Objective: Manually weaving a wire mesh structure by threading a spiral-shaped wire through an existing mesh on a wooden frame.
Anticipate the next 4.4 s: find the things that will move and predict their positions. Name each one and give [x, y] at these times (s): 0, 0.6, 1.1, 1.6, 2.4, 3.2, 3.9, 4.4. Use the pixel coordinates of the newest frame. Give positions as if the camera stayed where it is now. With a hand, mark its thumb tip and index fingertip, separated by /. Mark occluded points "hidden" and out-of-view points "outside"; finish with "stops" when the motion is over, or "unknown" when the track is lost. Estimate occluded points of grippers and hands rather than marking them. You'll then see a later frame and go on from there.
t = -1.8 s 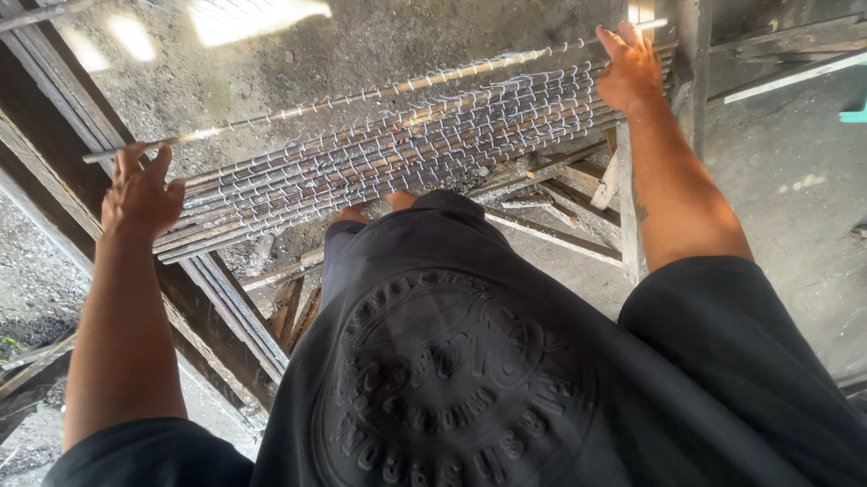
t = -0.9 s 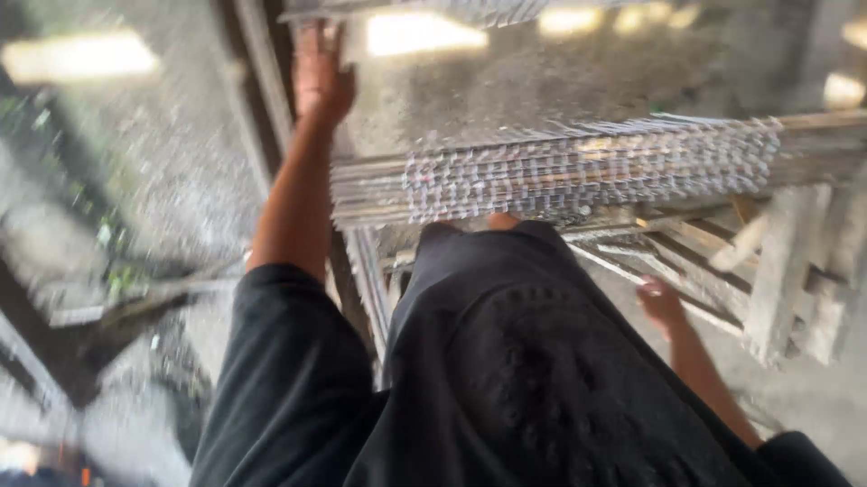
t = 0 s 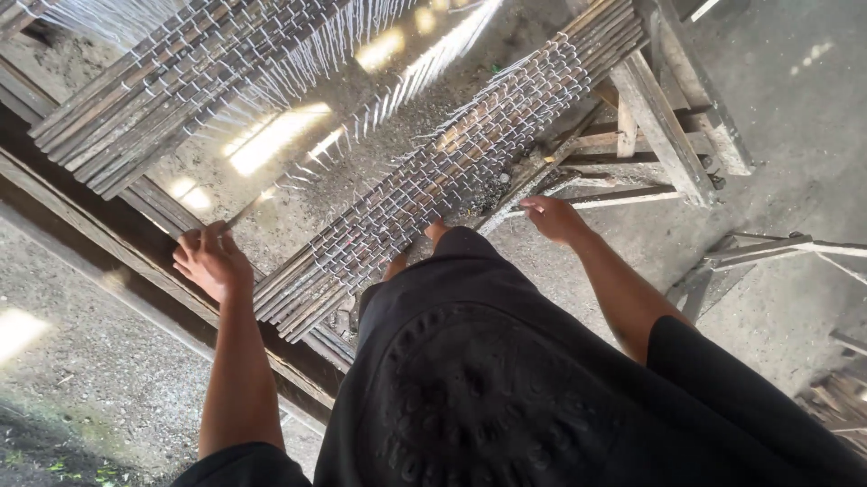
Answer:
wooden rod with hanging white strands: [368, 107] [406, 119] [376, 149] [365, 153] [370, 156] [371, 153] [383, 146] [385, 143]
left hand: [225, 231]/[223, 227] [268, 258]/[255, 251] [264, 257]/[261, 233] [275, 248]/[273, 231] [277, 261]/[271, 232] [281, 279]/[273, 235] stops
right hand: [529, 212]/[521, 204] [435, 208]/[422, 202] [327, 234]/[314, 229] [320, 233]/[297, 209] [319, 229]/[295, 207] [331, 219]/[310, 191] [347, 203]/[332, 175] [360, 187]/[349, 157]

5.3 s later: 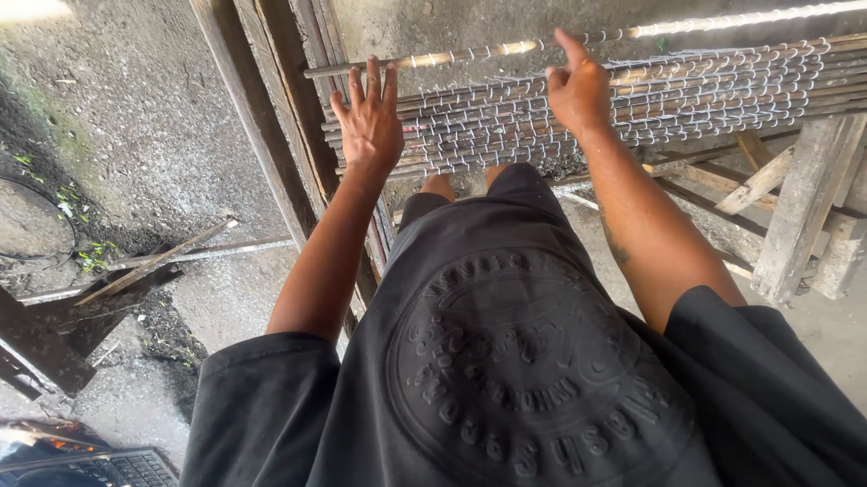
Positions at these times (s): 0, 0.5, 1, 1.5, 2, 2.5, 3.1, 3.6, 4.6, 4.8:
left hand: [373, 123]/[390, 64] [372, 124]/[389, 64] [372, 123]/[388, 66] [377, 124]/[390, 68] [383, 132]/[390, 72] [391, 135]/[393, 74] [397, 137]/[395, 77] stops
right hand: [553, 69]/[565, 29] [577, 62]/[597, 22] [605, 63]/[619, 22] [625, 57]/[643, 15] [651, 59]/[662, 20] [650, 59]/[655, 21] [682, 56]/[702, 15] [710, 58]/[728, 17] [792, 45]/[812, 3] [795, 47]/[806, 6]

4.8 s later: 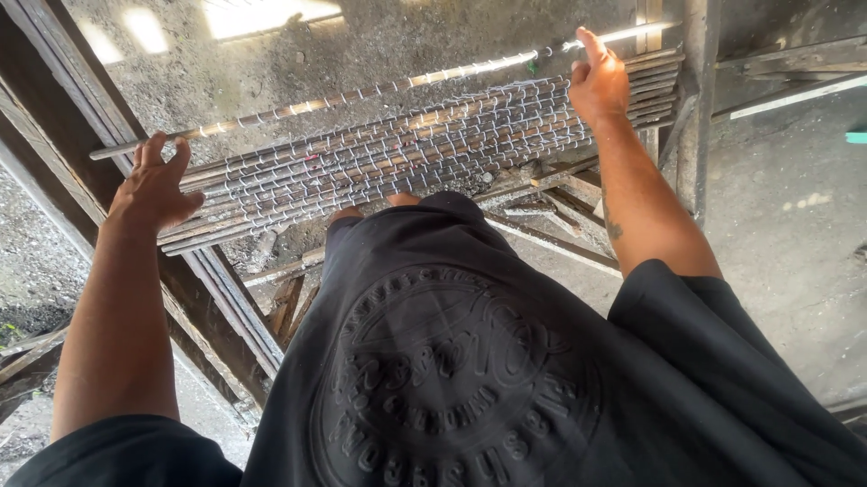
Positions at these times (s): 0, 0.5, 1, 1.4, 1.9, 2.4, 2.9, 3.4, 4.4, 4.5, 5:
wooden rod with hanging white strands: [390, 87] [383, 89] [386, 102] [417, 99] [417, 99] [417, 99] hidden hidden hidden hidden hidden
wooden rod with hanging white strands: hidden hidden hidden hidden outside [334, 22] [373, 80] [359, 80] [317, 92] stops
left hand: [200, 199]/[185, 141] [200, 199]/[185, 142] [192, 198]/[186, 149] [139, 129]/[106, 81] [66, 7]/outside [118, 84]/[113, 74] [149, 133]/[149, 123] [166, 159]/[162, 130] [181, 164]/[182, 122] stops
right hand: [582, 69]/[580, 31] [610, 64]/[605, 27] [613, 81]/[599, 44] [629, 141]/[640, 116] [538, 263]/[543, 253] [495, 223]/[497, 209] [414, 156]/[405, 137] [279, 161]/[265, 149] [239, 152]/[221, 117] [239, 149]/[223, 109] [240, 149]/[212, 111]

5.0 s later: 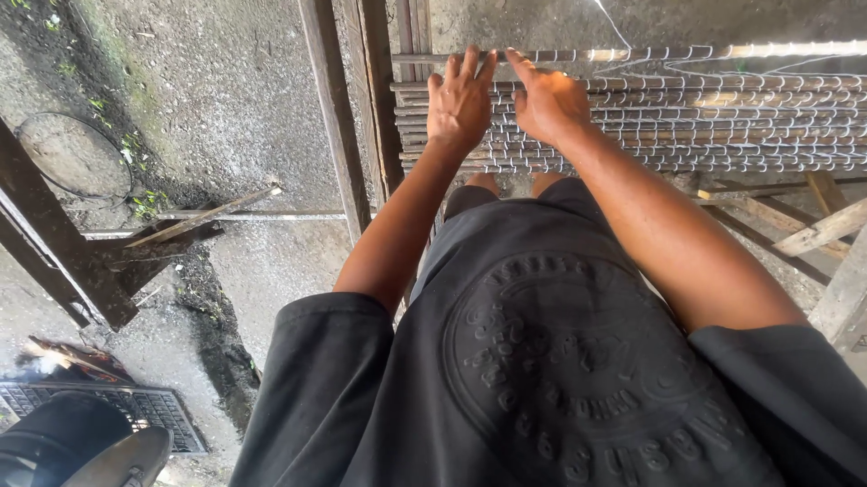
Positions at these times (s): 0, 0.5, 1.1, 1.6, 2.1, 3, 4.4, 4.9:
wooden rod with hanging white strands: [650, 54] [647, 56] [653, 56] [653, 54] [661, 54] [671, 53] [675, 53] [682, 52]
left hand: [473, 97]/[492, 52] [467, 98]/[496, 54] [462, 99]/[490, 49] [468, 98]/[483, 52] [464, 101]/[482, 52] [459, 109]/[479, 57] stops
right hand: [521, 94]/[511, 50] [532, 80]/[539, 38] [546, 84]/[549, 44] [539, 84]/[528, 46] [582, 76]/[594, 39] [609, 76]/[614, 36] [670, 77]/[681, 35] [712, 71]/[734, 32]

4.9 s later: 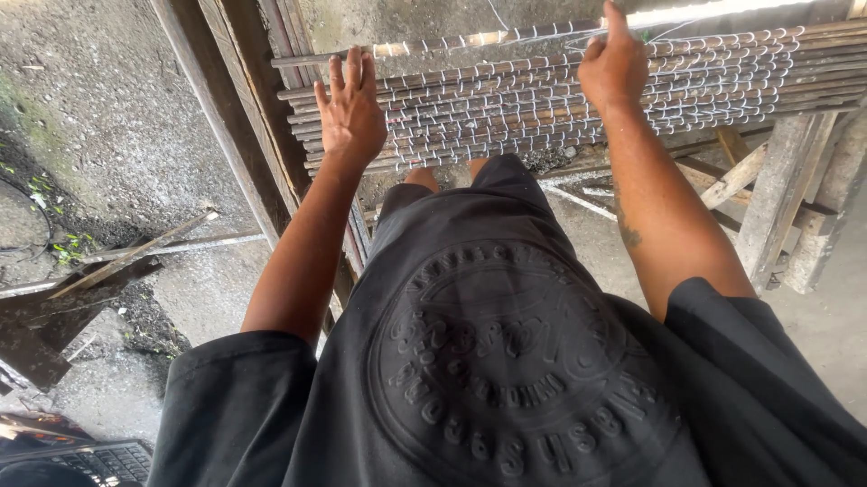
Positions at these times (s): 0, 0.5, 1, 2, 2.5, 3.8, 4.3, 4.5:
wooden rod with hanging white strands: [562, 28] [579, 24] [587, 28] [591, 29] [585, 29] [577, 29] [572, 29] [570, 32]
left hand: [359, 108]/[365, 52] [361, 107]/[369, 51] [370, 115]/[374, 57] [373, 115]/[377, 64] stops
right hand: [598, 43]/[610, 4] [587, 44]/[583, 4] [606, 39]/[605, 4] [639, 42]/[644, 4] [674, 37]/[683, 1] [704, 35]/outside [737, 25]/outside [728, 35]/outside

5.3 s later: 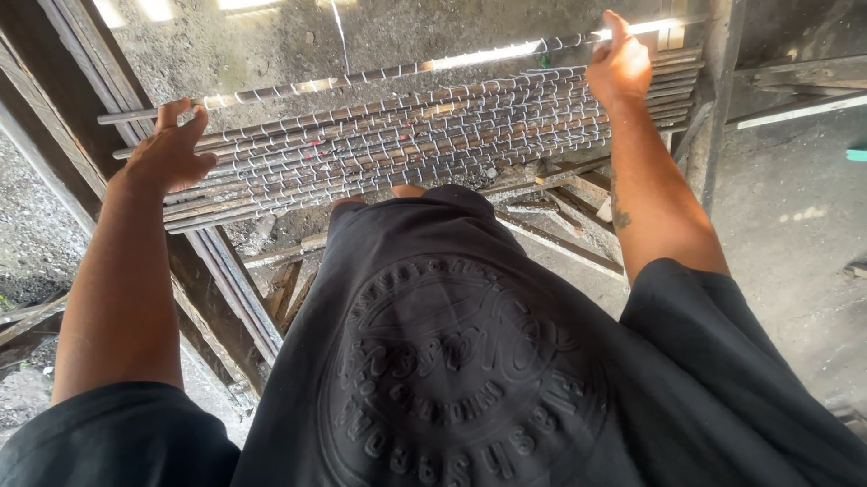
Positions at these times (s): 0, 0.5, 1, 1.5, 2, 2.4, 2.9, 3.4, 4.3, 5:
wooden rod with hanging white strands: [406, 69] [406, 71] [403, 69] [404, 82] [417, 94] stops
wooden rod with hanging white strands: hidden hidden hidden hidden hidden outside outside [357, 15] [390, 40] outside
left hand: [208, 160]/[207, 115] [209, 160]/[207, 115] [209, 162]/[205, 114] [210, 157]/[209, 115] [176, 97]/[162, 56] outside outside [139, 57]/[141, 54] [168, 89]/[172, 85] [135, 39]/[132, 29]
right hand: [602, 50]/[607, 16] [591, 59]/[580, 28] [634, 52]/[639, 9] [636, 80]/[629, 35] [425, 34]/outside [354, 80]/[358, 78] [321, 42]/[309, 35] [341, 103]/[334, 95] [296, 136]/[284, 122] [243, 51]/[254, 30]

